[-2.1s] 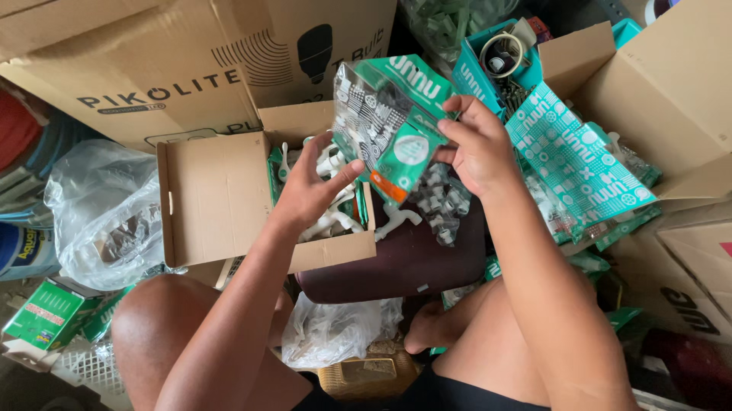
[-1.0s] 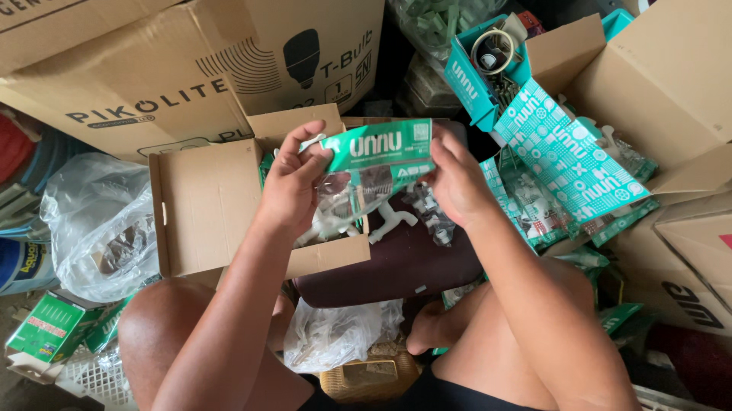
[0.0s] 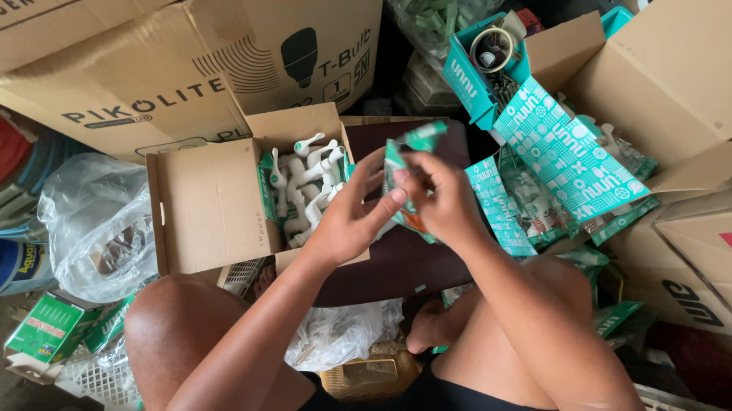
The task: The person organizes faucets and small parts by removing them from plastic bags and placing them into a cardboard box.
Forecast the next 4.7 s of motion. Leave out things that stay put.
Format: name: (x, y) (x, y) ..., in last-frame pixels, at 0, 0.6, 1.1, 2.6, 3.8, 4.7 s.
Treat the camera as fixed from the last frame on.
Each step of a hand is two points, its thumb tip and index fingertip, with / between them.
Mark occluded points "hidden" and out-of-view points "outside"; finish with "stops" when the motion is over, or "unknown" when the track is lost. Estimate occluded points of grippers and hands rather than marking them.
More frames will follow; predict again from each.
green and clear UNNU packaging bag: (412, 177) (400, 203) (392, 217) (336, 200) (355, 213) (372, 220)
white plastic faucet: (391, 218) (391, 218) (391, 218) (391, 218) (416, 143) (397, 170)
left hand: (406, 199)/(389, 156) (363, 220)/(375, 216) (342, 209)/(346, 207) (315, 144)/(320, 165) (334, 168)/(325, 200) (340, 158)/(353, 183)
right hand: (396, 178)/(394, 167) (418, 163)/(419, 164) (424, 162)/(440, 146) (429, 153)/(421, 141) (430, 165)/(449, 141) (419, 189)/(427, 159)

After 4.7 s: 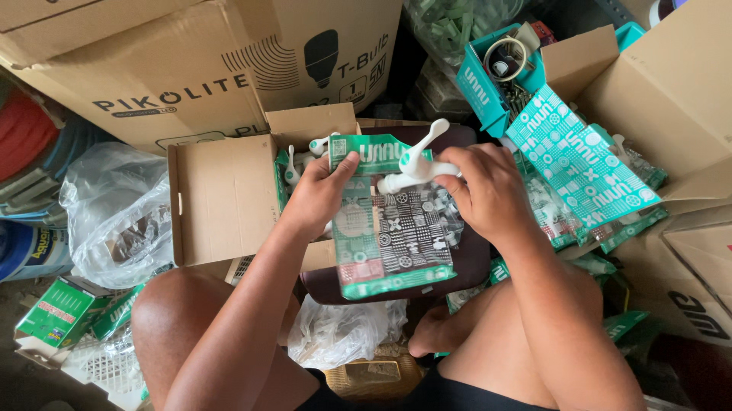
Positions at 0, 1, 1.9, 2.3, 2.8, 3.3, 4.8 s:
green and clear UNNU packaging bag: (389, 217) (366, 218) (375, 223) (370, 229) (371, 224) (380, 216) (387, 184)
white plastic faucet: (416, 169) (400, 192) (418, 166) (404, 202) (403, 211) (386, 202) (380, 217)
left hand: (361, 155)/(372, 180) (369, 174)/(372, 184) (379, 216)/(368, 182) (385, 235)/(376, 190) (368, 183)/(384, 180) (369, 171)/(386, 178) (365, 160)/(372, 171)
right hand: (437, 188)/(444, 160) (418, 204)/(420, 178) (439, 178)/(446, 157) (422, 199)/(419, 185) (421, 216)/(420, 208) (400, 209)/(403, 190) (403, 211)/(413, 203)

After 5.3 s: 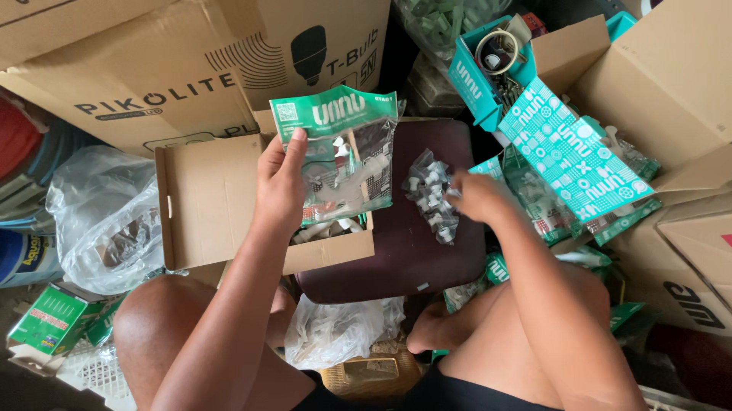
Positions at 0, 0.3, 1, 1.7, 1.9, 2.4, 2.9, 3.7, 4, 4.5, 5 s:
green and clear UNNU packaging bag: (341, 154) (339, 153) (349, 163) (375, 176) (385, 182) (368, 170) (378, 182) (382, 178) (387, 180) (386, 180) (382, 185)
white plastic faucet: (349, 188) (351, 187) (350, 200) (366, 207) (369, 212) (365, 205) (382, 215) (380, 211) (385, 211) (382, 216) (382, 219)
clear bag of small fittings: (432, 195) (437, 195) (431, 186) (444, 217) stops
small white faucet fitting: hidden hidden (451, 204) (401, 175) hidden hidden hidden hidden hidden hidden hidden
left hand: (303, 130)/(321, 144) (298, 130)/(315, 139) (318, 140)/(335, 152) (358, 162)/(366, 180) (366, 170)/(374, 190) (344, 144)/(361, 162) (329, 146)/(356, 153) (344, 158)/(360, 163) (334, 158)/(352, 161) (345, 162)/(362, 163) (338, 156)/(369, 160)
right hand: (446, 208)/(457, 199) (440, 238)/(463, 236) (450, 219)/(453, 208) (418, 182)/(411, 179) (403, 198)/(388, 197) (394, 208)/(392, 185) (416, 183)/(411, 174) (442, 173)/(428, 160) (450, 174)/(433, 151) (463, 172)/(437, 155) (433, 184)/(429, 165)

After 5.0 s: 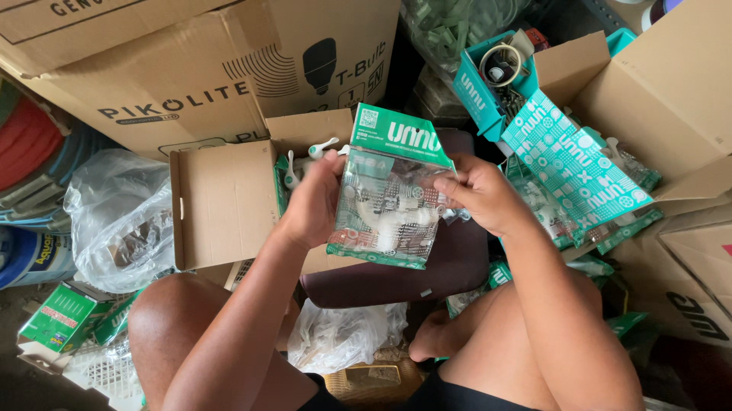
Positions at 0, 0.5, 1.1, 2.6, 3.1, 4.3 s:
green and clear UNNU packaging bag: (389, 188) (394, 185) (464, 131) (405, 186) (451, 180) (447, 186)
white plastic faucet: (389, 221) (388, 220) (455, 160) (408, 202) (445, 193) (443, 199)
left hand: (348, 159)/(377, 164) (365, 171)/(378, 179) (322, 146)/(342, 137) (347, 163)/(357, 166) (348, 165)/(359, 167) (340, 164)/(351, 165)
right hand: (439, 189)/(434, 171) (451, 169)/(434, 169) (507, 135)/(503, 135) (416, 202)/(420, 202) (478, 170)/(471, 181) (440, 217)/(451, 192)

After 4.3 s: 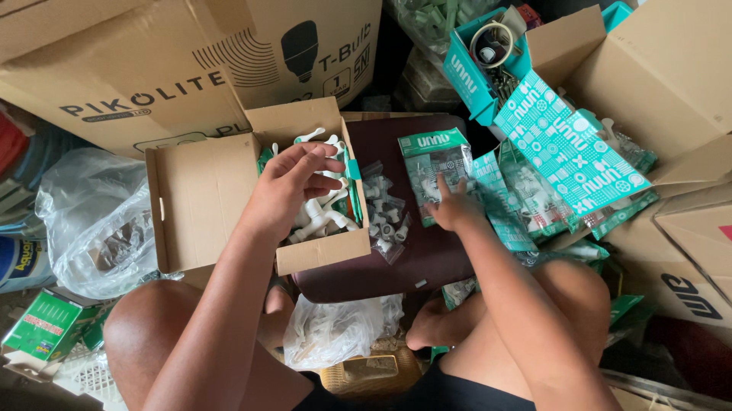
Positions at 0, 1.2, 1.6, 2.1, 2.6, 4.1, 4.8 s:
white plastic faucet: hidden (325, 194) (325, 197) (326, 190) (338, 170) (393, 178) (410, 186)
small white faucet fitting: hidden hidden hidden (397, 205) (396, 179) hidden hidden
green and clear UNNU packaging bag: hidden hidden hidden hidden hidden (350, 185) (320, 137)
left hand: (323, 156)/(336, 156) (323, 212)/(312, 202) (323, 226)/(310, 210) (327, 202)/(313, 192) (340, 175)/(334, 174) (347, 193)/(348, 199) (250, 141)/(269, 132)
right hand: (432, 205)/(443, 179) (405, 237)/(400, 211) (410, 230)/(408, 229) (410, 208)/(410, 204) (410, 185)/(401, 175) (401, 174)/(401, 172) (420, 167)/(415, 167)

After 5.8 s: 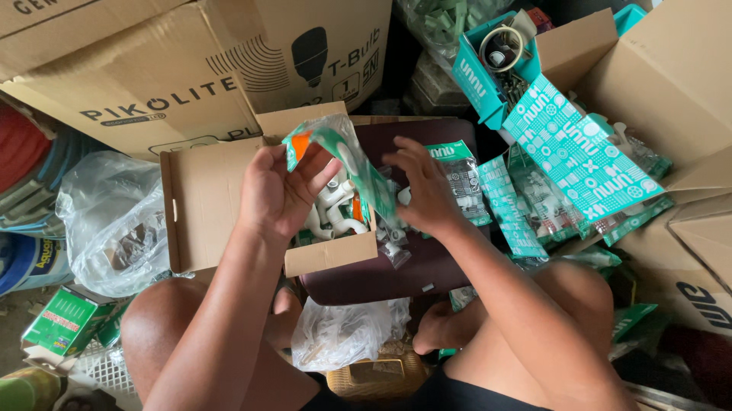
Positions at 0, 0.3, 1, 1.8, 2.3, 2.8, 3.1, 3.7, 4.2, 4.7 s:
green and clear UNNU packaging bag: (341, 163) (370, 153) (385, 208) (390, 235) (382, 246) (372, 184) (366, 195) (352, 208) (367, 203) (381, 190)
left hand: (286, 152)/(307, 148) (258, 136)/(268, 143) (363, 193)/(356, 211) (373, 205)/(352, 218) (365, 226)/(361, 220) (378, 200)/(370, 201) (383, 195)/(361, 205) (347, 233)/(340, 192) (372, 226)/(347, 190) (384, 204)/(357, 143)
right hand: (392, 211)/(389, 153) (415, 159)/(419, 167) (406, 175)/(420, 142) (388, 178)/(389, 181) (414, 156)/(411, 164) (380, 202)/(398, 173) (388, 189)/(394, 179) (408, 175)/(406, 177) (419, 170)/(413, 171) (407, 170)/(421, 174)

